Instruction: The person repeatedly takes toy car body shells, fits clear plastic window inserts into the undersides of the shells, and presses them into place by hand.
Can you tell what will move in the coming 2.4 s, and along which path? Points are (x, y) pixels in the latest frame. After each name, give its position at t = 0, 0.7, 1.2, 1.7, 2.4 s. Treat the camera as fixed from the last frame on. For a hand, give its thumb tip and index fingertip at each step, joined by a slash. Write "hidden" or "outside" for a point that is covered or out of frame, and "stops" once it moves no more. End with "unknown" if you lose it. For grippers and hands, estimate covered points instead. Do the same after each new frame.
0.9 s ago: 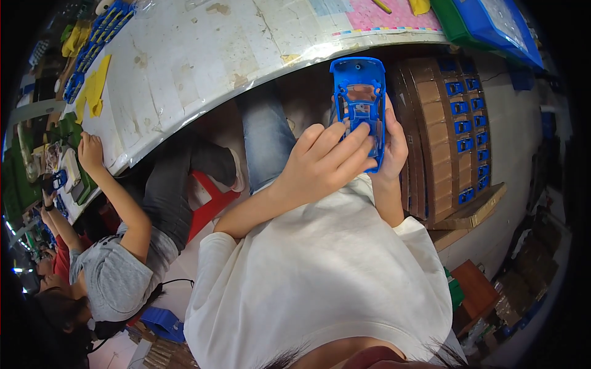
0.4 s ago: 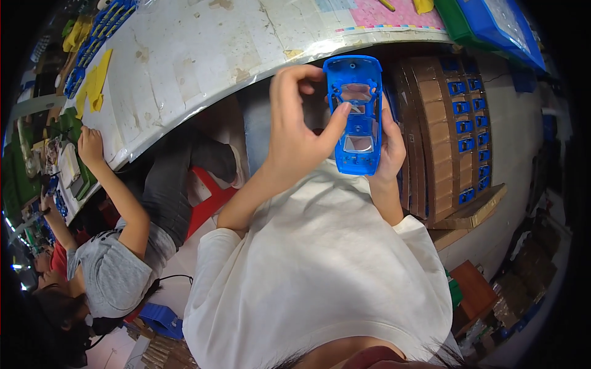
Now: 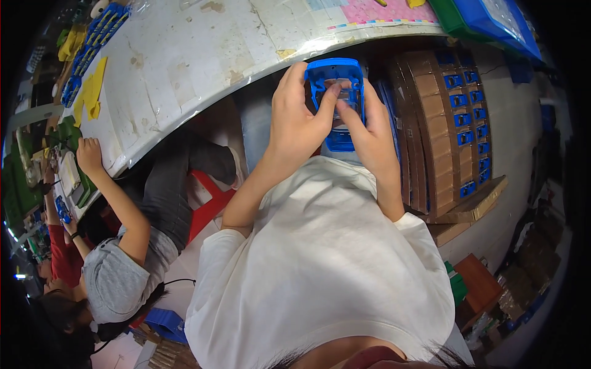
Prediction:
blue toy car body shell: (337, 103) (336, 102) (337, 98) (321, 89) (329, 85)
left hand: (337, 87)/(326, 69) (334, 90)/(325, 82) (333, 84)/(325, 66) (317, 74)/(310, 61) (330, 105)/(326, 81)
right hand: (342, 99)/(341, 89) (342, 93)/(340, 91) (344, 87)/(344, 87) (331, 101)/(323, 90) (336, 95)/(329, 87)

